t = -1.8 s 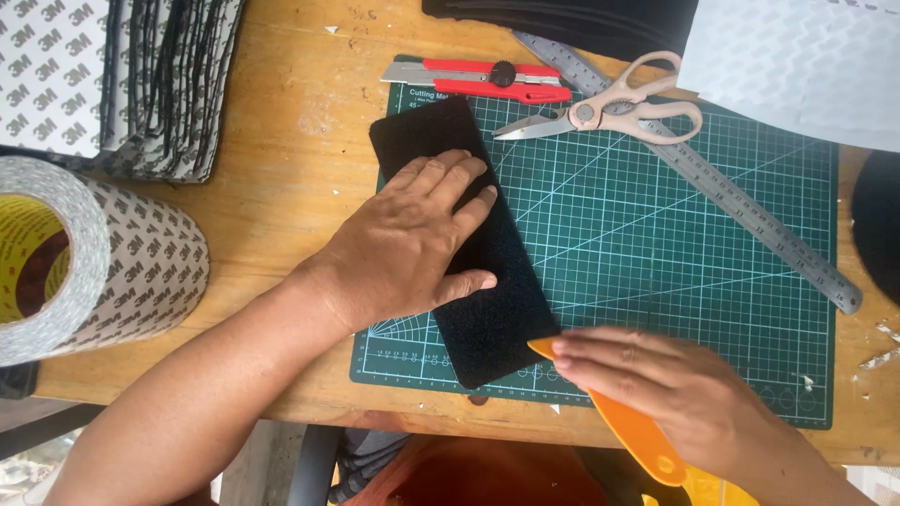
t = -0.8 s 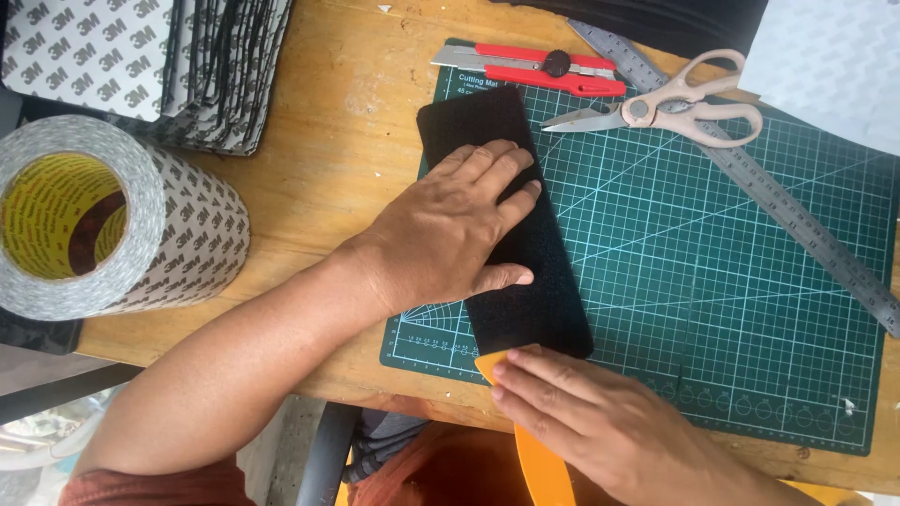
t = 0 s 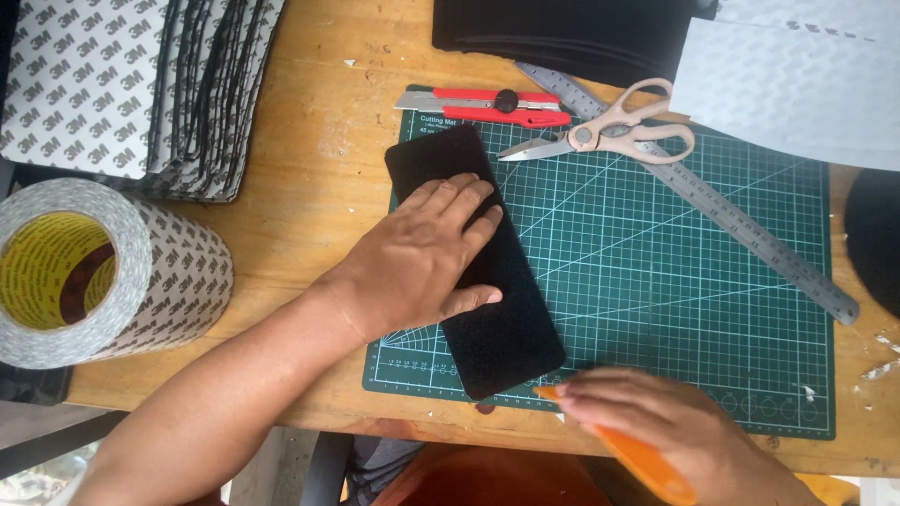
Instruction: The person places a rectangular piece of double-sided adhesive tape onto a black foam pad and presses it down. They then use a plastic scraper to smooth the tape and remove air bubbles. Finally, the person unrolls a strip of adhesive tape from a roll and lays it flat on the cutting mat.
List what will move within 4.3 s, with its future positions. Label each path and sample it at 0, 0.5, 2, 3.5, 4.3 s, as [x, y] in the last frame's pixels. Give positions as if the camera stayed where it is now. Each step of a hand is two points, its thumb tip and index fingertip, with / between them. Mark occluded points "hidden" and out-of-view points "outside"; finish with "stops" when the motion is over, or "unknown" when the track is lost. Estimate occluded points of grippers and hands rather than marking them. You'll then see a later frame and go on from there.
black foam pad with 3M tape backing: [492, 264] [480, 264] [550, 294] [549, 298] [536, 298]
orange plastic scraper: [622, 444] [754, 306] [717, 310] [657, 269] [515, 453]
left hand: [501, 297]/[499, 211] [445, 350]/[524, 290] [557, 313]/[555, 250] [548, 295]/[551, 253] [521, 282]/[548, 250]
right hand: [593, 501]/[568, 408] [706, 305]/[695, 280] [632, 323]/[626, 298] [597, 296]/[582, 285] [510, 442]/[496, 410]

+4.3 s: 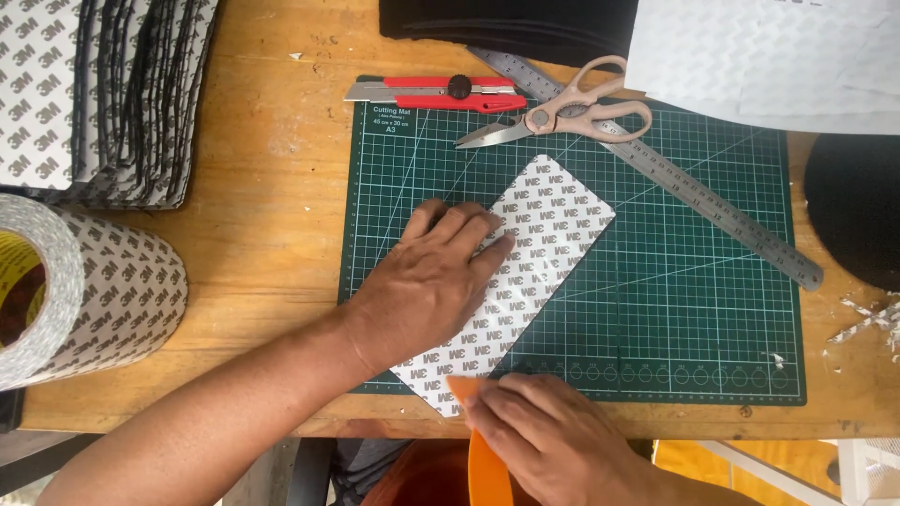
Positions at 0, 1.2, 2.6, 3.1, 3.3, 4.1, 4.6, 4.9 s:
black foam pad with 3M tape backing: [501, 288] [504, 284] [511, 204] [450, 102] [259, 65] [21, 47] [8, 57] [8, 57]
orange plastic scraper: [482, 447] [707, 197] [702, 188] stops
left hand: [485, 273]/[510, 238] [508, 293]/[500, 222] [478, 217]/[472, 160] [422, 175]/[455, 171] [452, 183]/[479, 176] [476, 238]/[476, 242] [488, 244]/[500, 238] [504, 264]/[518, 231]
right hand: [485, 435]/[468, 404] [729, 211]/[725, 163] [542, 254]/[530, 228] [521, 74]/[511, 58] outside outside [343, 91]/[334, 39] [589, 208]/[592, 164]

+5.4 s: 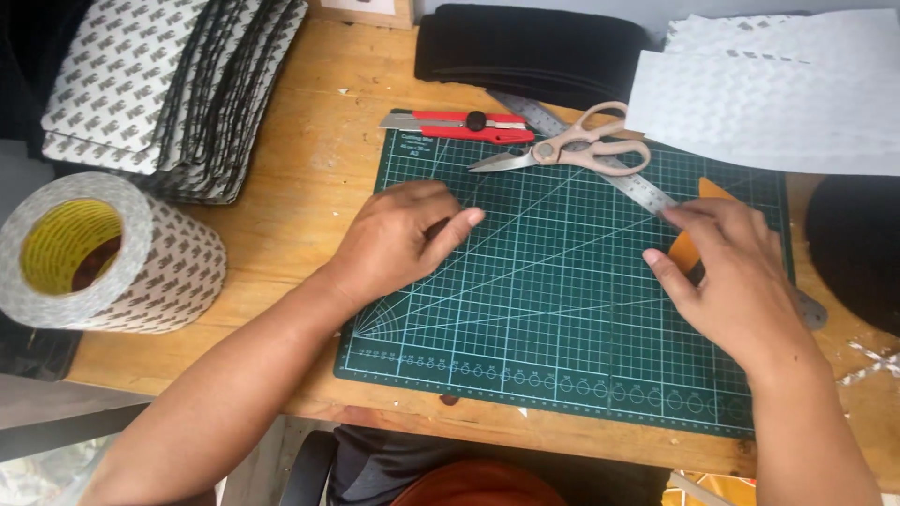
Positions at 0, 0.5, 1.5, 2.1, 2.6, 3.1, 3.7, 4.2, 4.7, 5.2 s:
orange plastic scraper: [692, 236] [727, 190] [693, 195] stops
roll of 3M double-sided tape: [110, 254] [110, 254] [110, 254] [184, 288] [327, 286] [334, 264] [338, 242] [352, 225] stops
left hand: [476, 216]/[438, 235] [501, 241]/[497, 196] [271, 243]/[188, 212] [241, 328]/[164, 314] [317, 318]/[295, 271] [327, 293]/[303, 257] [343, 190]/[328, 202] [391, 157]/[331, 190] [388, 152]/[342, 194] [384, 151]/[337, 192]
right hand: [654, 260]/[666, 211] [706, 234]/[695, 206] [671, 223]/[685, 187] [580, 272]/[578, 222] [373, 313]/[373, 219] [394, 292]/[396, 214] [410, 311]/[408, 223] [421, 290]/[421, 225] [425, 292]/[423, 225] [427, 288]/[414, 248]

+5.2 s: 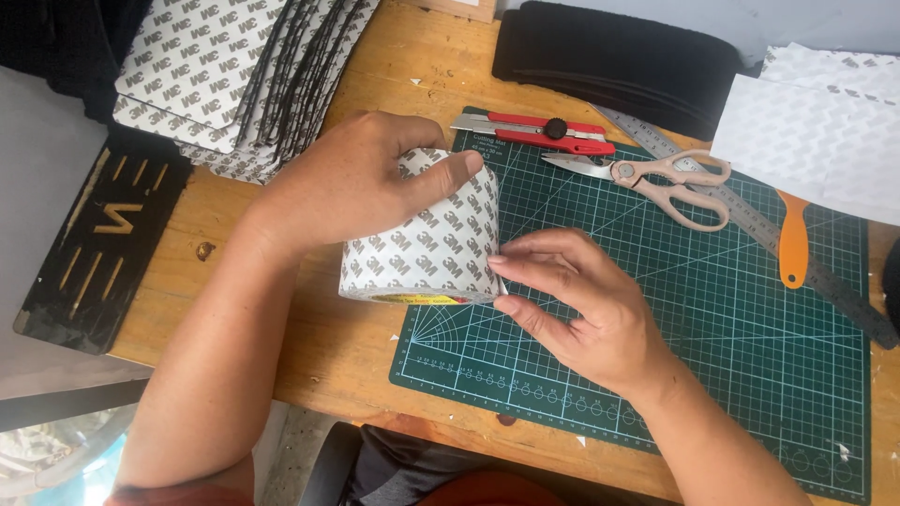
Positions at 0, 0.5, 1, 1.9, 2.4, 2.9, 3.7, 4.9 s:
roll of 3M double-sided tape: [420, 231] [417, 230] [418, 232] [415, 231] [396, 233] [380, 232] [366, 237] [354, 245]
left hand: [477, 159]/[419, 195] [478, 157]/[421, 197] [480, 159]/[416, 196] [460, 154]/[438, 190] [449, 260]/[450, 167] [410, 304]/[409, 186] [335, 280]/[328, 203] [324, 308]/[283, 224]
right hand: [498, 307]/[495, 265] [504, 305]/[497, 276] [511, 298]/[506, 277] [551, 309]/[542, 317] [562, 323]/[553, 329] [594, 334]/[581, 344] [700, 386]/[691, 401] [801, 434]/[795, 441]

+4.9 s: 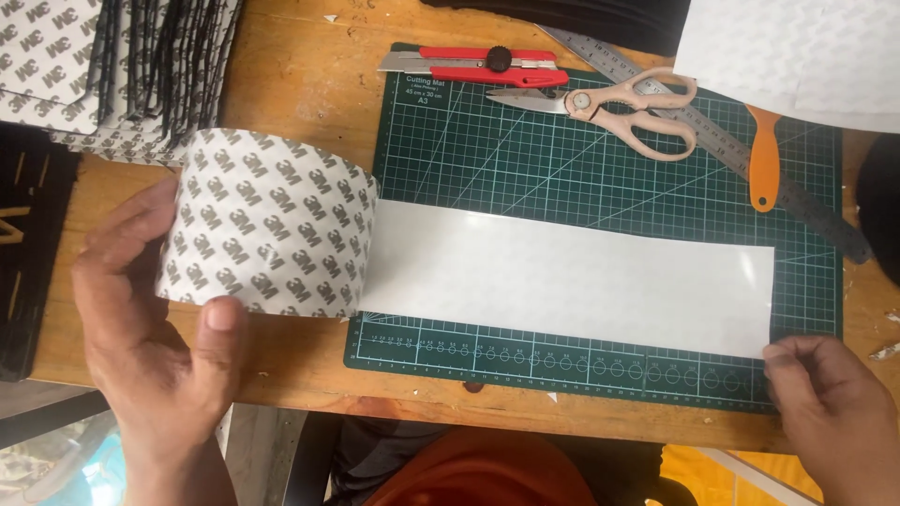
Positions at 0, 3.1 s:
roll of 3M double-sided tape: [267, 225] [241, 247]
right hand: [773, 355]/[767, 361] [812, 395]/[816, 377]

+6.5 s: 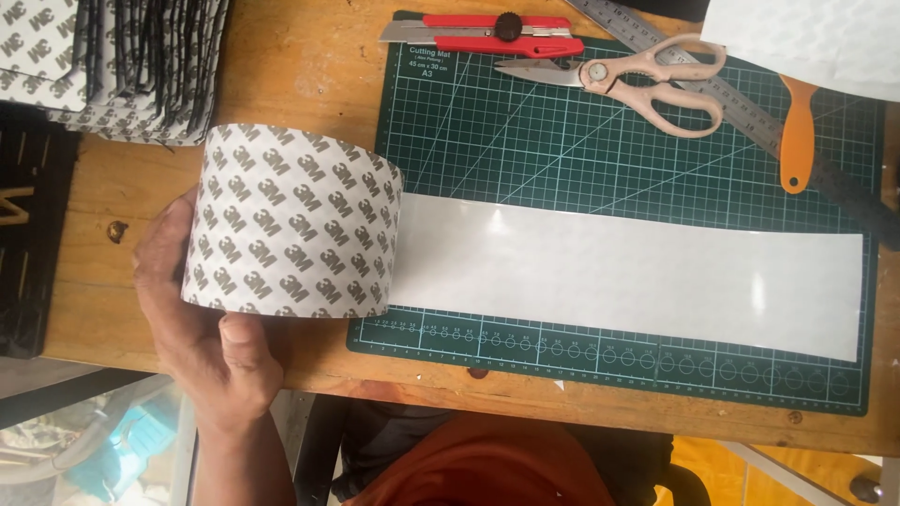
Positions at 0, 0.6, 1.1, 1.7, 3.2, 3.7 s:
roll of 3M double-sided tape: [292, 222] [295, 222] [282, 236] [281, 254] [284, 260] [280, 263]
left hand: [237, 323]/[181, 214] [268, 318]/[179, 224] [265, 288]/[190, 229] [270, 303]/[199, 229] [275, 308]/[188, 240] [271, 305]/[193, 237]

